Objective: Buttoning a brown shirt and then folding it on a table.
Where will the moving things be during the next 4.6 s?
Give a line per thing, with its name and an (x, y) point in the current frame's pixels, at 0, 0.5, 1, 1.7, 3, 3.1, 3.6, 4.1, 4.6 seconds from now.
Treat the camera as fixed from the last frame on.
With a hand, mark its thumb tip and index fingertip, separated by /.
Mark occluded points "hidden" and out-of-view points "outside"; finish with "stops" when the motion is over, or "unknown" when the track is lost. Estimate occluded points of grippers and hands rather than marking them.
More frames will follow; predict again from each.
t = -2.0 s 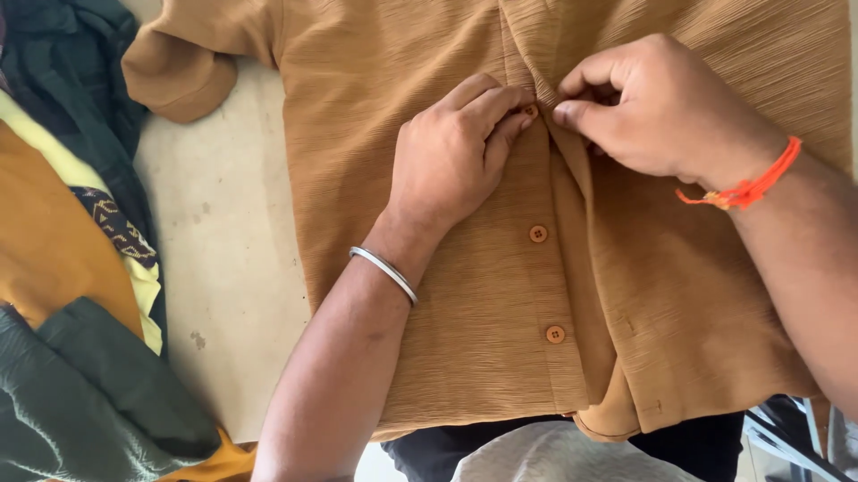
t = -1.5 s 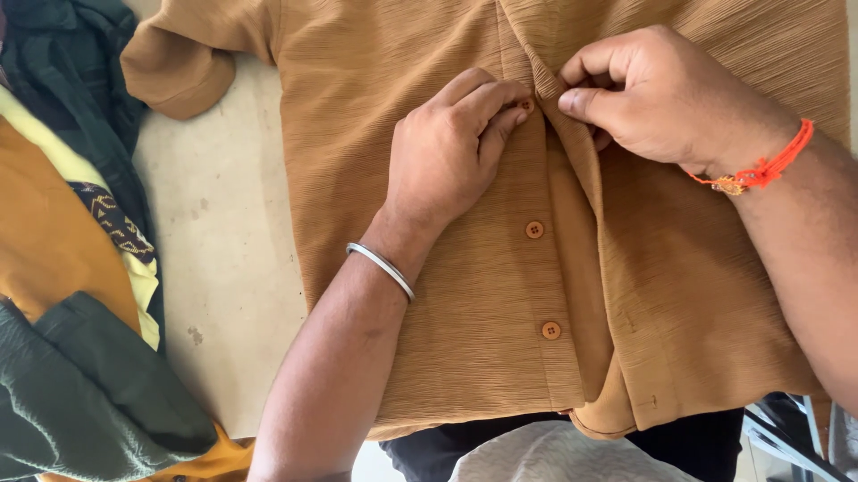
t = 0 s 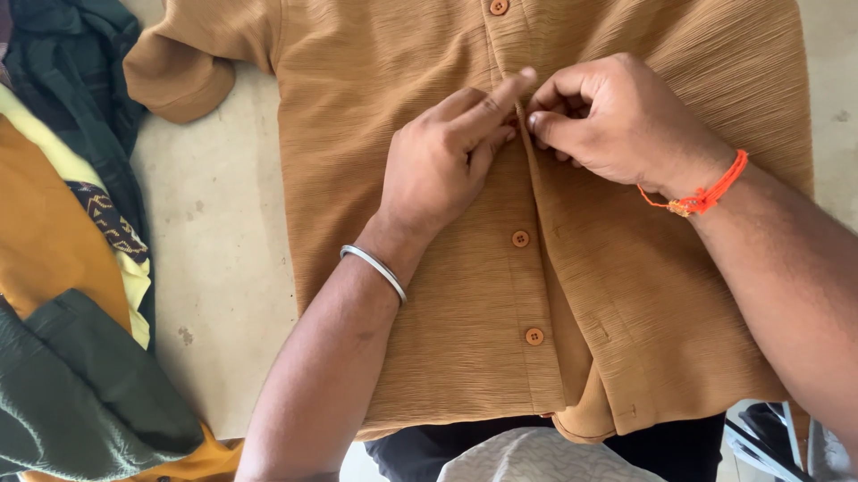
left hand: (511, 128)/(524, 76) (513, 123)/(510, 105) (516, 120)/(510, 107) (507, 128)/(507, 96) (504, 117)/(515, 94) (500, 118)/(515, 100) (519, 123)/(514, 109) stops
right hand: (532, 121)/(531, 125) (532, 122)/(532, 124) (534, 122)/(524, 118) (537, 122)/(523, 124) (528, 115)/(539, 118) (529, 115)/(543, 117) (536, 107)/(551, 114) (533, 111)/(545, 113) (535, 112)/(542, 113)

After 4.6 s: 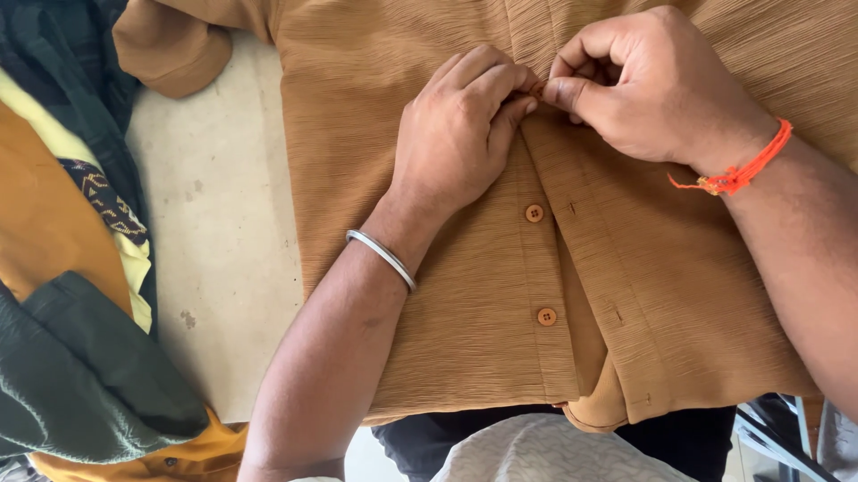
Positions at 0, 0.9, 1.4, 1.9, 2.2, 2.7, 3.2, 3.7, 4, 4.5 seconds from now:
left hand: (531, 97)/(526, 87) (525, 185)/(506, 184) (534, 230)/(502, 223) (524, 227)/(509, 225) (524, 226)/(515, 223) (531, 226)/(517, 227) (528, 225)/(519, 227) (538, 226)/(519, 219) (542, 232)/(524, 220) (542, 240)/(534, 216)
right hand: (548, 87)/(556, 88) (577, 233)/(641, 210) (572, 244)/(628, 227) (567, 254)/(628, 232) (586, 239)/(618, 229) (599, 223)/(606, 214) (590, 220)/(595, 218) (563, 218)/(556, 217) (575, 223)/(571, 223) (576, 229)/(567, 228)

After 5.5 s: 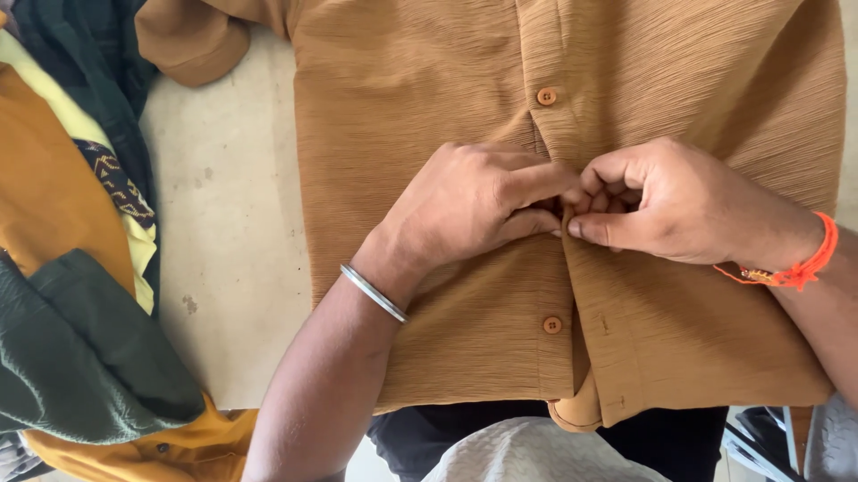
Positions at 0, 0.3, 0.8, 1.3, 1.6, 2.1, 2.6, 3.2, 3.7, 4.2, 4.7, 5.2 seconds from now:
left hand: (562, 225)/(567, 184) (560, 225)/(561, 198) (559, 221)/(561, 190) (558, 221)/(556, 198) (556, 217)/(552, 202) (550, 209)/(553, 208) (533, 211)/(561, 196) (553, 201)/(551, 197) (552, 202)/(548, 197) (553, 209)/(556, 200) (547, 214)/(556, 209) (547, 219)/(556, 222)
right hand: (567, 230)/(572, 228) (565, 230)/(571, 227) (572, 206)/(568, 219) (562, 218)/(565, 222) (566, 222)/(579, 228) (566, 222)/(577, 220) (564, 221)/(582, 218) (570, 223)/(581, 226) (566, 223)/(580, 223) (572, 229)/(583, 234) (572, 214)/(584, 229) (574, 217)/(579, 228)

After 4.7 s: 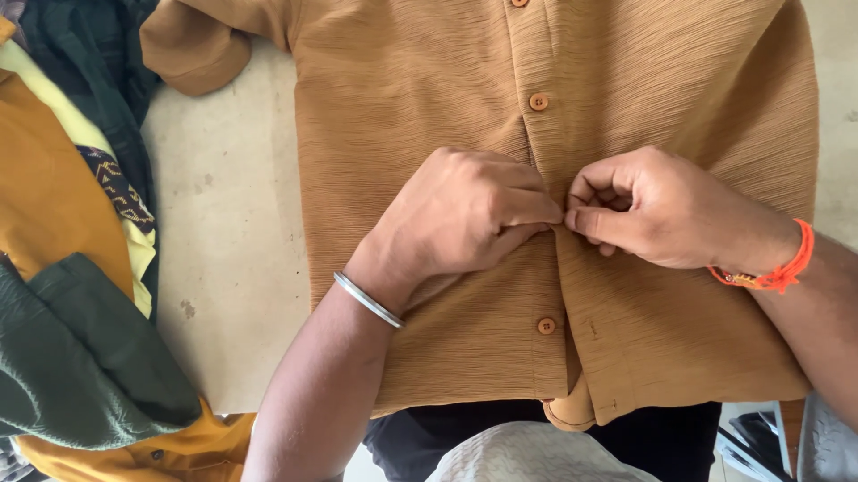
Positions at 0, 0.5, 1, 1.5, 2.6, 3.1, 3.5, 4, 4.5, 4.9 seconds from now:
brown button-up shirt: (548, 167) (547, 169) (552, 176) (549, 180) (549, 189) (544, 186) (541, 184) stops
left hand: (537, 220)/(546, 215) (537, 225)/(546, 228) (532, 248)/(517, 233) (534, 461)/(520, 457) outside/(470, 428) unknown
right hand: (562, 221)/(573, 235) (564, 223)/(569, 234) (576, 215)/(571, 211) outside (662, 431)/(651, 435) unknown

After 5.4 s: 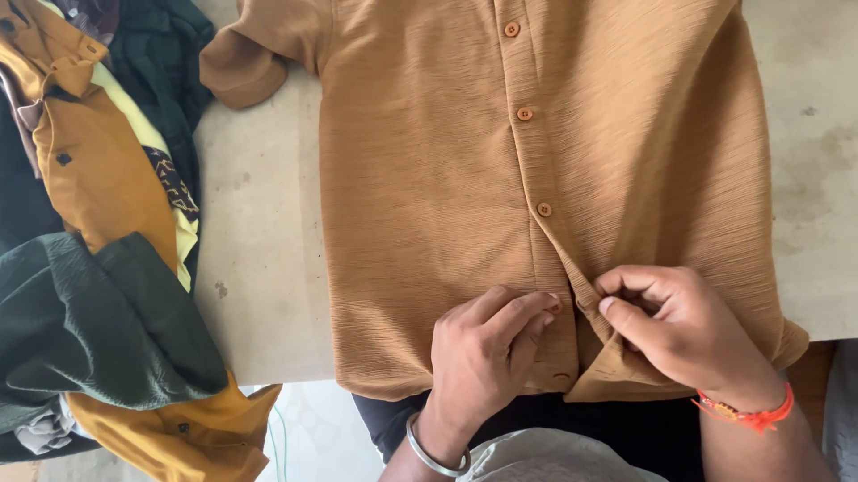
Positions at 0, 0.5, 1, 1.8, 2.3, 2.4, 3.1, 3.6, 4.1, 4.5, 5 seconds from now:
left hand: (549, 314)/(550, 301) (546, 317)/(548, 299) (543, 317)/(551, 297) (555, 314)/(540, 295) (539, 303)/(528, 294) (537, 302)/(527, 291) (536, 303)/(532, 290) (535, 306)/(521, 283) (535, 379)/(549, 365) (573, 388)/(565, 375) (557, 395)/(574, 376)
right hand: (604, 309)/(591, 313) (596, 311)/(584, 309) (590, 316)/(576, 316) (568, 328)/(561, 314) (568, 322)/(559, 307) (567, 320)/(559, 306) (562, 312)/(572, 306) (604, 328)/(611, 325) (570, 374)/(589, 362) (597, 403)/(597, 380) (587, 390)/(599, 376)

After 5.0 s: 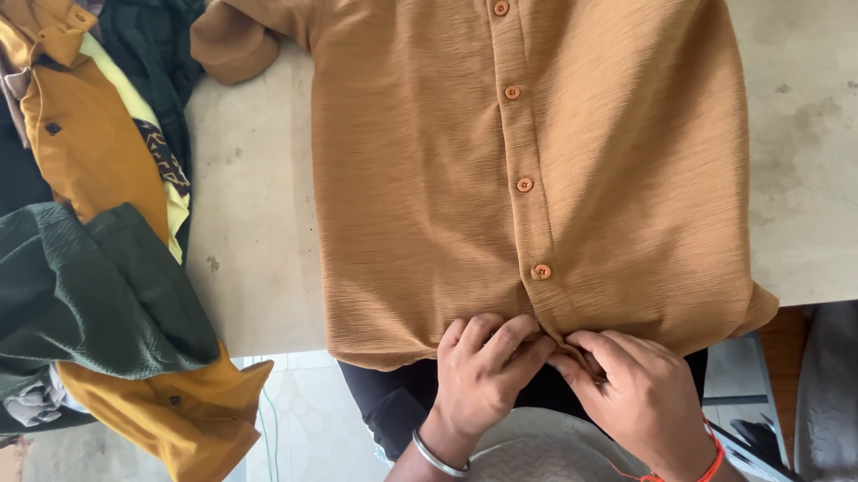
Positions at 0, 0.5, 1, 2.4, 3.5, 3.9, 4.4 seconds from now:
left hand: (537, 356)/(552, 337) (558, 370)/(553, 354) (560, 370)/(552, 350) (548, 360)/(547, 342) (543, 365)/(553, 337) (546, 367)/(558, 339) (549, 354)/(548, 342)
right hand: (566, 353)/(576, 340) (595, 363)/(596, 359) (583, 368)/(579, 360) (588, 372)/(569, 360) (571, 365)/(571, 353) (569, 368)/(576, 353) (563, 376)/(574, 349)

